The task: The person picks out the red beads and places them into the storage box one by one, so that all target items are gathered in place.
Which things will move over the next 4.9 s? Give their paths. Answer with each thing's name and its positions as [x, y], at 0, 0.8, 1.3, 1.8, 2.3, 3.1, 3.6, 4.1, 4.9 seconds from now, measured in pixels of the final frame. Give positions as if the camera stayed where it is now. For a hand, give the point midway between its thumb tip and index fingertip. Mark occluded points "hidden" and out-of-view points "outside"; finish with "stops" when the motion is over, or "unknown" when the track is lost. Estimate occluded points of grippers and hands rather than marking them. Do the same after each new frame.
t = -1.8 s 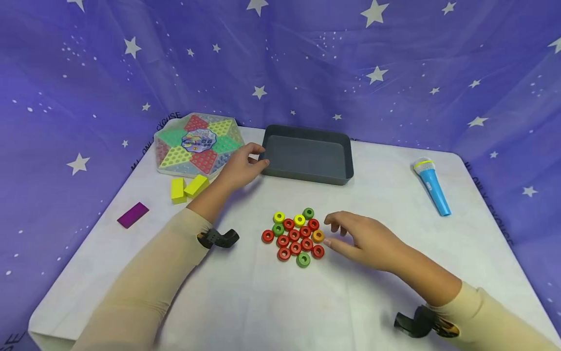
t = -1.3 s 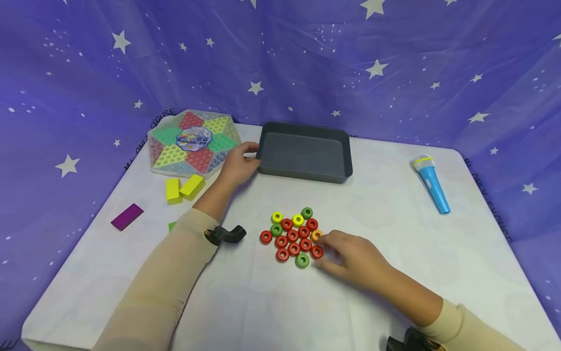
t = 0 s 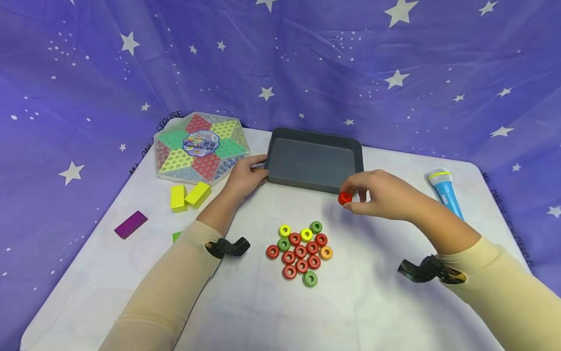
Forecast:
red ring bead: [345, 198] [339, 150] stops
red ring bead: [321, 240] [321, 240] [321, 240] [321, 240] [321, 240] [323, 240] [324, 240] [335, 209] [335, 152]
right hand: [347, 204] [344, 150] [341, 154] [344, 156] [333, 225] [326, 246] [325, 245] [337, 214] [338, 153]

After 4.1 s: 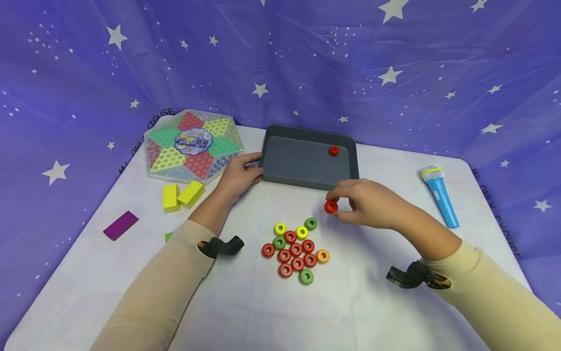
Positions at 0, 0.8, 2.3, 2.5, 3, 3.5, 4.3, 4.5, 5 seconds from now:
red ring bead: [330, 207] [329, 149] [322, 150] stops
red ring bead: [308, 246] [308, 246] [308, 246] [308, 246] [308, 246] [309, 247] [317, 229] [320, 220] [324, 186]
right hand: [333, 212] [333, 151] [321, 151] [321, 176] [317, 245] [312, 250] [320, 235] [324, 225] [329, 190]

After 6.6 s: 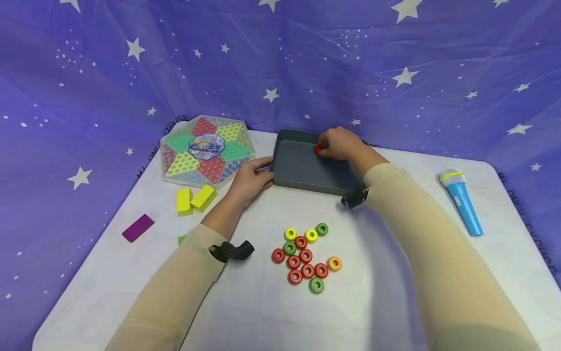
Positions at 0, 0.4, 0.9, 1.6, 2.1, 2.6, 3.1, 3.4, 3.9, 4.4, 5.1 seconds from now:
red ring bead: [321, 270] [321, 270] [321, 270] [321, 270] [321, 270] [326, 266] [328, 228] [326, 194] [317, 151] [309, 140] [303, 149]
right hand: [322, 150] [322, 149] [327, 159] [328, 252] [327, 276] [327, 273] [330, 235] [327, 200] [318, 155] [311, 142] [306, 150]

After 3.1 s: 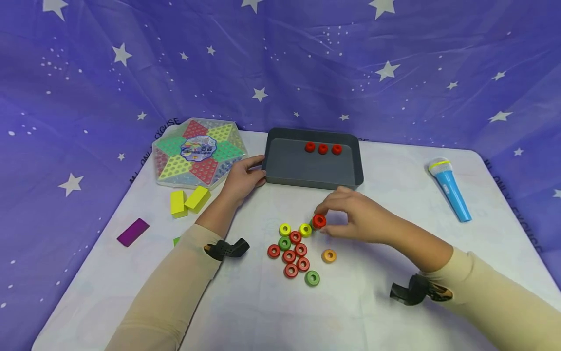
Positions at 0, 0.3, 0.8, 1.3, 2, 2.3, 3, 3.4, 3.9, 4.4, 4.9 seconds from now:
red ring bead: [319, 221] [316, 188] [306, 147] [299, 137] [293, 147] stops
red ring bead: [295, 237] [295, 237] [295, 237] [295, 237] [295, 237] [295, 237] [295, 237] [295, 237] [295, 237] [296, 238] [298, 219]
right hand: [321, 227] [317, 193] [306, 151] [301, 139] [296, 148] [297, 146] [311, 165] [302, 225] [298, 241] [297, 243] [300, 222]

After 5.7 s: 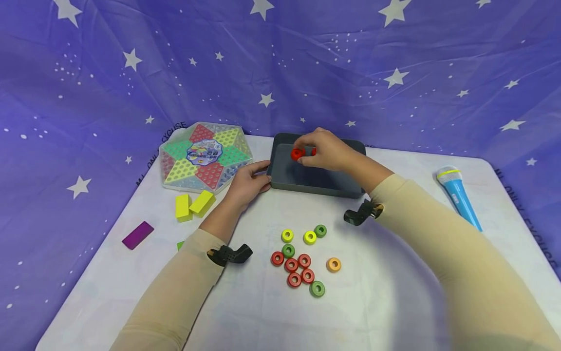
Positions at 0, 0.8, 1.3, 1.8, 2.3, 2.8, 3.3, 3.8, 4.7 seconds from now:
red ring bead: [297, 154] [288, 146] [287, 152] stops
red ring bead: [304, 260] [304, 260] [304, 260] [304, 260] [304, 260] [304, 260] [306, 262] [305, 232] [293, 167]
right hand: [298, 156] [288, 147] [289, 154] [291, 152] [311, 207] [311, 263] [307, 267] [307, 237] [293, 170]

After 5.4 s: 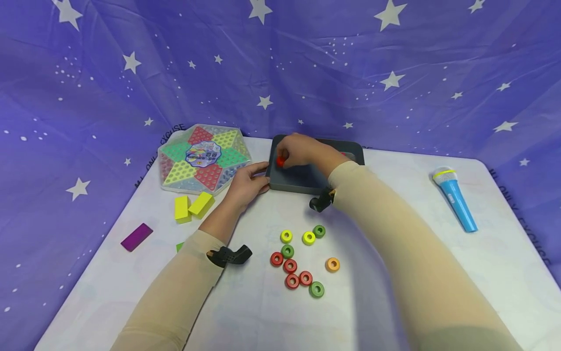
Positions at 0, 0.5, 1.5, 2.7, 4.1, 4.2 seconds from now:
red ring bead: [305, 279] [305, 279] [305, 279] [317, 232] [297, 163] [296, 163]
right hand: [283, 164] [283, 167] [310, 264] [317, 239] [296, 166] [296, 166]

